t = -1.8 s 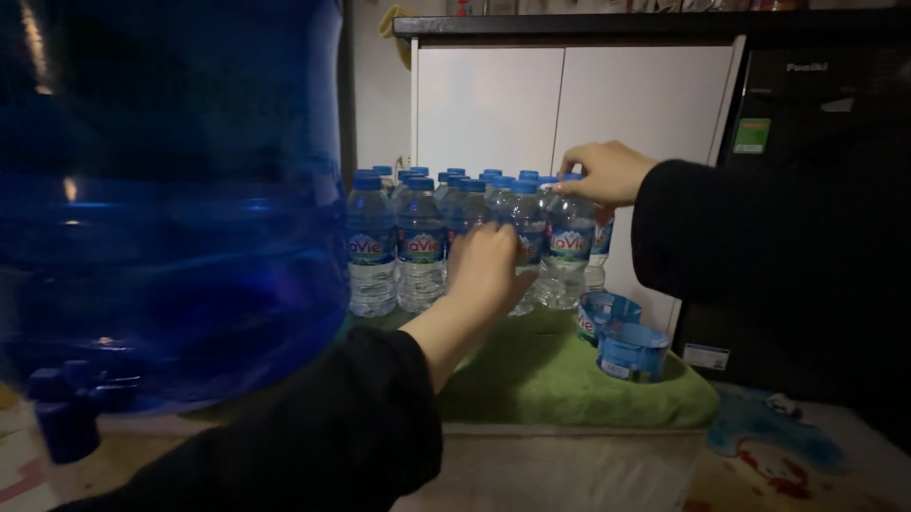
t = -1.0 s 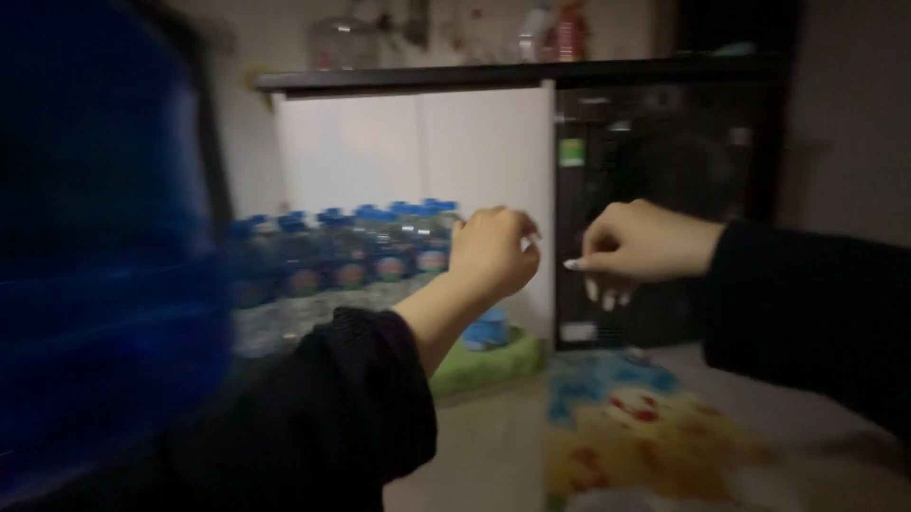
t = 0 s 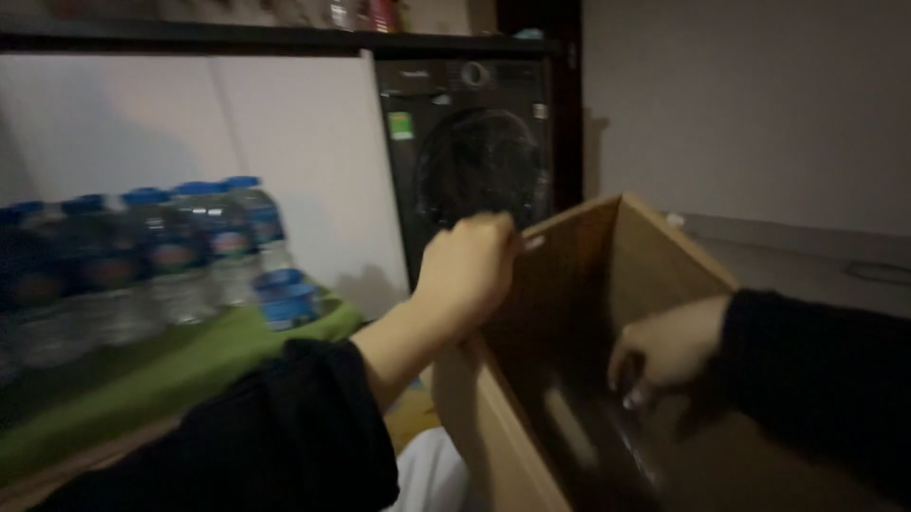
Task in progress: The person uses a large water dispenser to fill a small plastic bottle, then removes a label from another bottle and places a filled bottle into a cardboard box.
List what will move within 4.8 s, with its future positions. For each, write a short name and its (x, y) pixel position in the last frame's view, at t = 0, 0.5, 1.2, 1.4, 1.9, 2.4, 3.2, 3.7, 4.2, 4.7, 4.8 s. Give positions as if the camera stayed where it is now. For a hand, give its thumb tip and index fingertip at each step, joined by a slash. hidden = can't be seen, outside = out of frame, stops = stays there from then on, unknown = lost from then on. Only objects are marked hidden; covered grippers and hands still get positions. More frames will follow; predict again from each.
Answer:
clear unlabeled plastic bottle: (605, 434) (640, 415) (746, 302) (721, 276) (484, 317) (406, 320) (365, 327) (378, 353) (391, 407) outside outside
open cardboard box: (626, 370) (678, 357) (758, 455) (830, 487) hidden hidden hidden hidden hidden hidden hidden
blue bottle cap: hidden (603, 370) (635, 275) (615, 210) (423, 222) (308, 228) (289, 249) hidden hidden hidden hidden
left hand: (516, 242)/(503, 249) (558, 227)/(538, 229) (600, 303)/(592, 308) (654, 359)/(616, 348) (657, 442)/(652, 461) (284, 229)/(321, 200) (287, 227)/(276, 235) (317, 292)/(296, 298) (331, 304)/(326, 296) (159, 328)/(162, 318) (140, 329)/(146, 329)
right hand: (624, 408)/(620, 392) (587, 361)/(594, 356) (706, 300)/(670, 310) (697, 247)/(616, 257) (484, 273)/(411, 280) (395, 242)/(304, 284) (290, 333)/(333, 275) (312, 349)/(364, 304) (360, 406)/(364, 347) outside/(208, 506) outside

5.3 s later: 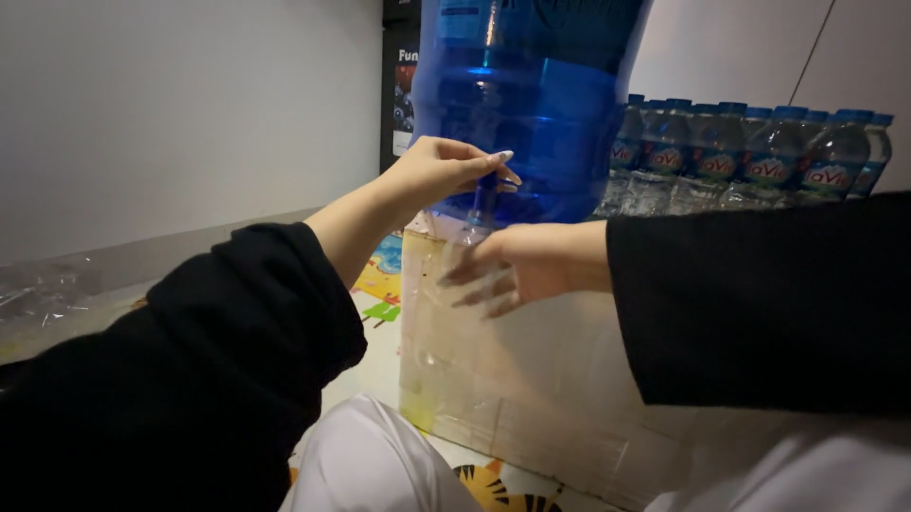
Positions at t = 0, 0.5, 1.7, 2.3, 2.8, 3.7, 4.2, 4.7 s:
clear unlabeled plastic bottle: (470, 302) (470, 290) (446, 284) stops
left hand: (510, 154)/(507, 161) (516, 157)/(507, 176) (492, 150)/(488, 171) stops
right hand: (449, 279)/(450, 268) (448, 269)/(467, 263) (425, 255)/(455, 245) stops

